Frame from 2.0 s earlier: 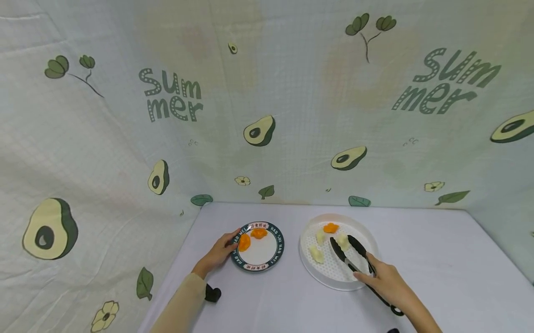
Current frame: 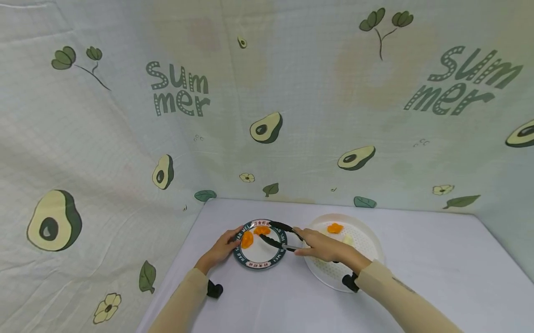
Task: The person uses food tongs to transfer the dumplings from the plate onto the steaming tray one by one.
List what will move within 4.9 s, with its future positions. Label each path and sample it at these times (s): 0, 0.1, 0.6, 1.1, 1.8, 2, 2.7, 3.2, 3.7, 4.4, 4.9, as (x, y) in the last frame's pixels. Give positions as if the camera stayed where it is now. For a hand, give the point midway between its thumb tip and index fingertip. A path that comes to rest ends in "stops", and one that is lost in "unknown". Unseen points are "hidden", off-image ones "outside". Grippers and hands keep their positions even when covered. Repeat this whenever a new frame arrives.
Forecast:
black and steel food tongs: (300, 244) (298, 244) (297, 243) (297, 242) (298, 242) (300, 243) (311, 247) (337, 252) (362, 264) (383, 272) (385, 274)
orange dumpling: (262, 230) (262, 230) (262, 230) (262, 230) (263, 228) (264, 231) (269, 233) (288, 233) (312, 243) (335, 251) (339, 255)
right hand: (295, 242) (293, 242) (290, 242) (288, 243) (291, 242) (293, 244) (307, 248) (334, 251) (362, 265) (381, 275) (382, 276)

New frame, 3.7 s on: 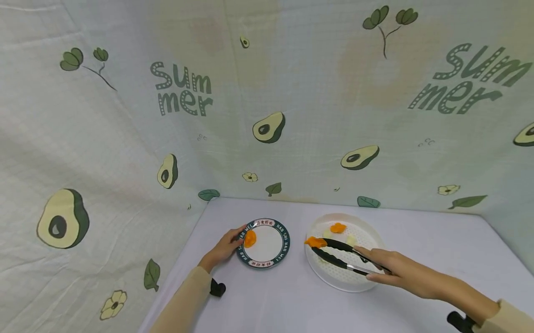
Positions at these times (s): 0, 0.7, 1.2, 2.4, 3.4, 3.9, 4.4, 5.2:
black and steel food tongs: (365, 265) (387, 272) (389, 274) (370, 260) (321, 247) (294, 244) (278, 248) (271, 254)
orange dumpling: (315, 242) (338, 251) (343, 255) (334, 251) stops
right hand: (365, 265) (384, 275) (386, 276) (366, 262) (316, 245) (289, 241) (273, 247) (266, 252)

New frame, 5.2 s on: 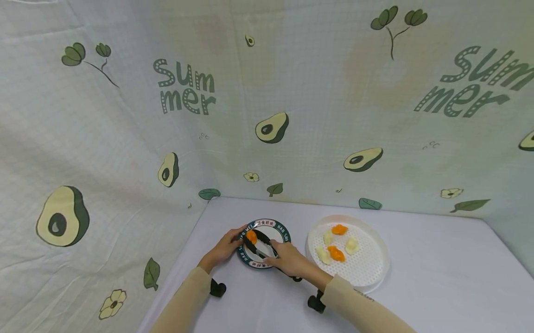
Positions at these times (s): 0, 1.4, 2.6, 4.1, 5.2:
black and steel food tongs: (273, 255) (291, 253) (339, 258) (395, 287) (393, 285)
orange dumpling: (252, 238) (267, 227) (309, 230) (360, 258) (360, 264)
right hand: (267, 253) (287, 249) (337, 256) (393, 287) (391, 283)

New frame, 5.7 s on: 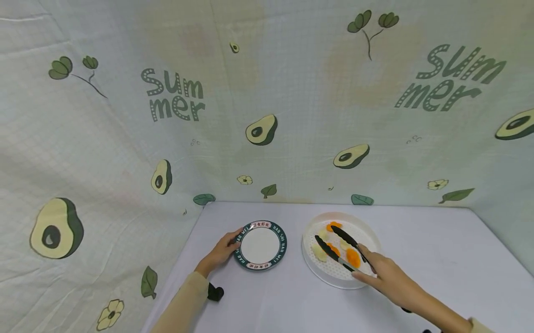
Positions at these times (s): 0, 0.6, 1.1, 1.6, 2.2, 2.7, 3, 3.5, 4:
black and steel food tongs: (359, 264) (318, 261) (289, 265) (279, 263) (277, 264) stops
right hand: (359, 262) (315, 256) (287, 262) (280, 262) (276, 263) (275, 265) (276, 267) (277, 269) (280, 257)

